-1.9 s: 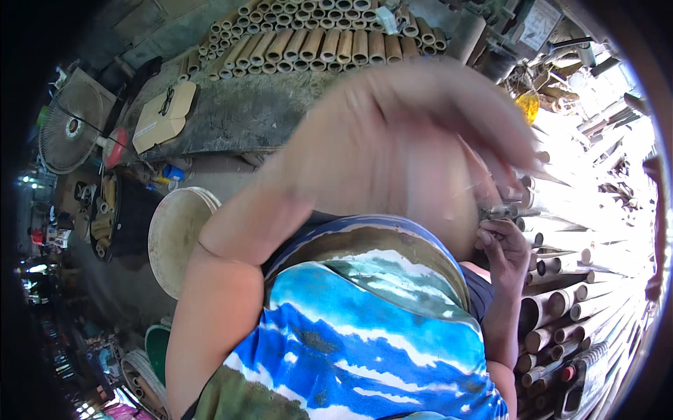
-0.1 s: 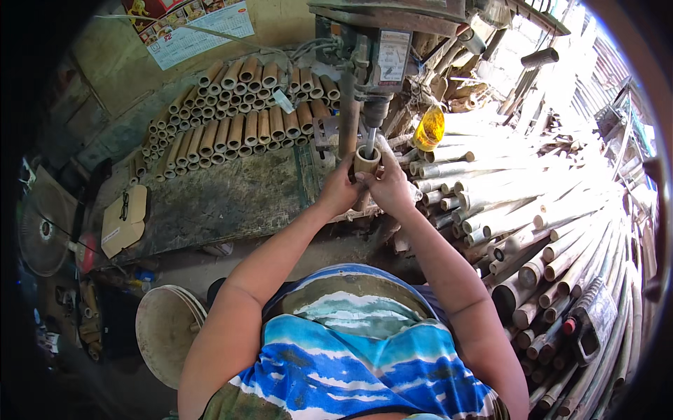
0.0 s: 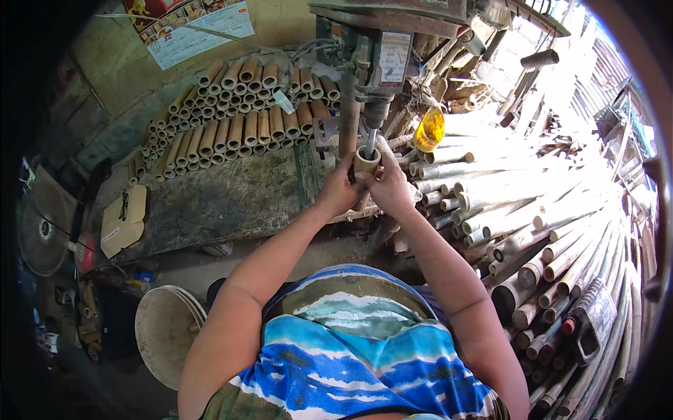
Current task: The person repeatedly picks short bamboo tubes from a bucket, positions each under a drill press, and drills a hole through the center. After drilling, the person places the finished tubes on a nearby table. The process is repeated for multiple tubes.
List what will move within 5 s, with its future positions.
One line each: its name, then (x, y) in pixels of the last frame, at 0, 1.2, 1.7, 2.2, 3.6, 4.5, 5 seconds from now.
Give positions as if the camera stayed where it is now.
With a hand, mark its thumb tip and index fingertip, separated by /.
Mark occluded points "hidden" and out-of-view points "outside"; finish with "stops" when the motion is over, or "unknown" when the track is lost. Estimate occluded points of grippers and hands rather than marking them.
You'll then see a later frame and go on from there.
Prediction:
left hand: (370, 180)/(364, 153) (371, 167)/(365, 142) (373, 169)/(367, 143) (369, 173)/(364, 143) (362, 172)/(358, 144) (359, 172)/(356, 143) (370, 169)/(368, 138)
right hand: (359, 175)/(372, 159) (366, 161)/(377, 144) (369, 166)/(381, 147) (364, 167)/(377, 152) (359, 169)/(374, 144) (359, 165)/(374, 148) (373, 167)/(387, 147)

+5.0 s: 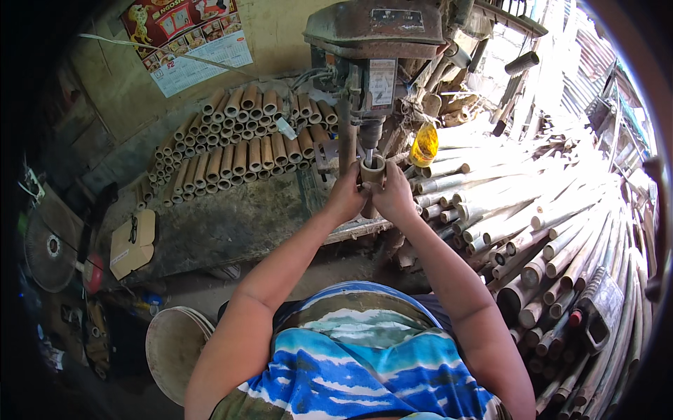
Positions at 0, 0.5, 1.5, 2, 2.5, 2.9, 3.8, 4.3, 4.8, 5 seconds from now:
short bamboo tube: (372, 174) (362, 164) (372, 159) (363, 166) (375, 161) (367, 171) (360, 175) (370, 232) (384, 240) (383, 241)
left hand: (370, 187)/(366, 158) (363, 175)/(358, 148) (369, 171)/(367, 143) (358, 180)/(356, 150) (369, 172)/(369, 147) (358, 186)/(358, 157) (356, 193)/(354, 163) (362, 241)/(366, 215) (370, 251)/(373, 223) (371, 253)/(374, 226)
right hand: (372, 185)/(384, 165) (360, 171)/(373, 158) (370, 165)/(383, 154) (364, 174)/(375, 158) (369, 166)/(385, 152) (366, 178)/(378, 160) (363, 182)/(371, 168) (365, 245)/(372, 218) (378, 253)/(387, 224) (377, 254)/(385, 226)

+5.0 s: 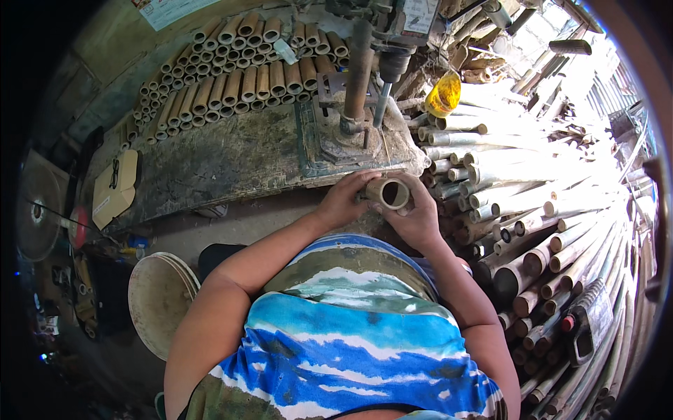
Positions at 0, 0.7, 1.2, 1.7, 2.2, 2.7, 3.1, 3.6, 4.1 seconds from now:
short bamboo tube: (387, 192) (385, 186) (397, 189) (406, 206) (402, 201) (401, 202) (403, 205) (370, 158) (370, 114)
left hand: (370, 203)/(378, 174) (371, 192)/(365, 166) (393, 211)/(398, 169) (397, 221)/(408, 188) (393, 215)/(406, 185) (393, 218)/(403, 187) (393, 220)/(403, 190) (374, 162)/(363, 139) (372, 120)/(364, 92)
right hand: (379, 207)/(392, 176) (394, 207)/(411, 177) (399, 216)/(404, 186) (396, 211)/(400, 179) (413, 205)/(413, 176) (414, 205)/(415, 174) (410, 205)/(412, 174) (372, 165)/(381, 150) (373, 121)/(382, 103)

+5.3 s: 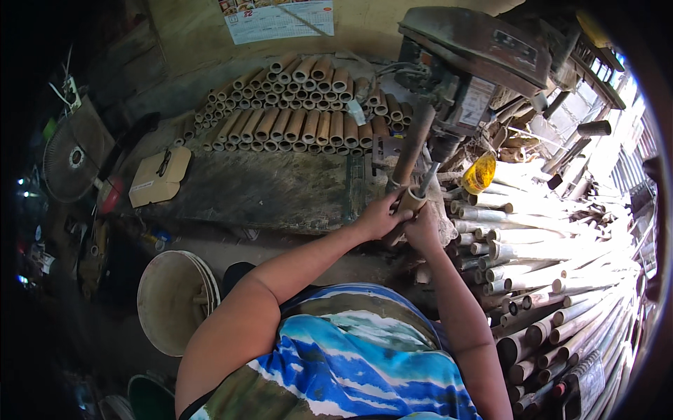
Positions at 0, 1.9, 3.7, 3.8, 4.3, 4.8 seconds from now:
short bamboo tube: (406, 212) (365, 120) hidden hidden hidden hidden
left hand: (408, 218)/(406, 188) (372, 132)/(365, 122) (229, 177)/(228, 175) (167, 227)/(167, 226) (221, 296)/(233, 300) (234, 349)/(240, 349)
right hand: (403, 217)/(414, 200) (422, 299)/(427, 294) (423, 296)/(425, 289) (418, 290)/(418, 284) (412, 276)/(413, 272) (407, 267)/(407, 262)

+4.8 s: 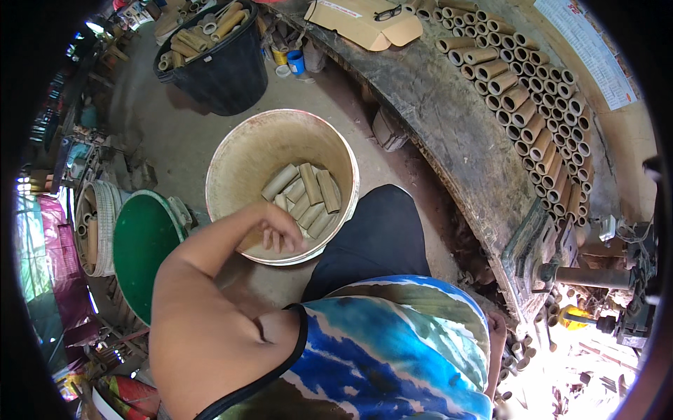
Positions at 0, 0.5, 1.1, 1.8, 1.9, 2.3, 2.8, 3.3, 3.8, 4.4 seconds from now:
short bamboo tube: hidden hidden hidden (319, 193) (306, 185) (390, 145) (524, 301) (551, 302) (559, 300) (563, 296)
left hand: (297, 249)/(297, 248) (328, 220)/(334, 215) (329, 217)/(333, 207) (324, 197)/(316, 181) (316, 184)/(300, 173) (397, 149)/(384, 112) (528, 314)/(541, 289) (549, 312)/(563, 293) (558, 311)/(571, 291) (564, 307)/(578, 286)
right hand: (486, 319)/(488, 315) (491, 341)/(494, 338) (483, 344)/(487, 342) (478, 337)/(481, 338) (478, 337)/(480, 337) (485, 333)/(492, 327) (521, 305)/(532, 298) (546, 310)/(559, 306) (553, 307)/(565, 305) (560, 304)/(572, 301)

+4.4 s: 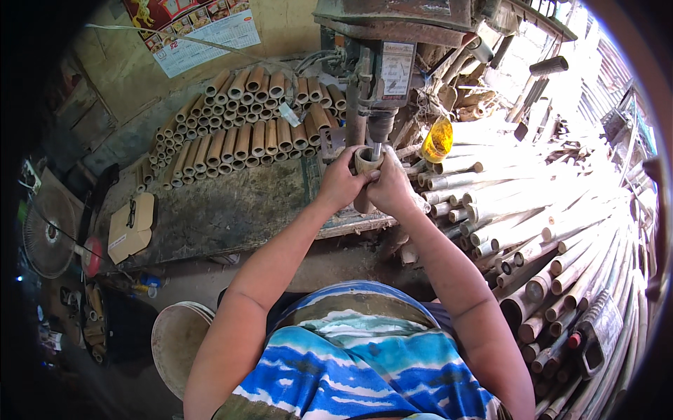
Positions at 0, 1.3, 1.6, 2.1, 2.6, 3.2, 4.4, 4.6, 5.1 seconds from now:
left hand: (377, 174)/(365, 149) (391, 177)/(373, 150) (387, 180)/(371, 152) (376, 179)/(367, 153) (376, 166)/(366, 143) (375, 178)/(370, 150) (374, 175)/(372, 150) (370, 174)/(369, 149) (378, 170)/(375, 147)
right hand: (372, 178)/(379, 159) (386, 183)/(391, 153) (381, 181)/(388, 165) (375, 184)/(386, 165) (373, 168)/(385, 154) (376, 186)/(387, 167) (375, 188)/(388, 167) (369, 185)/(384, 163) (379, 179)/(390, 163)

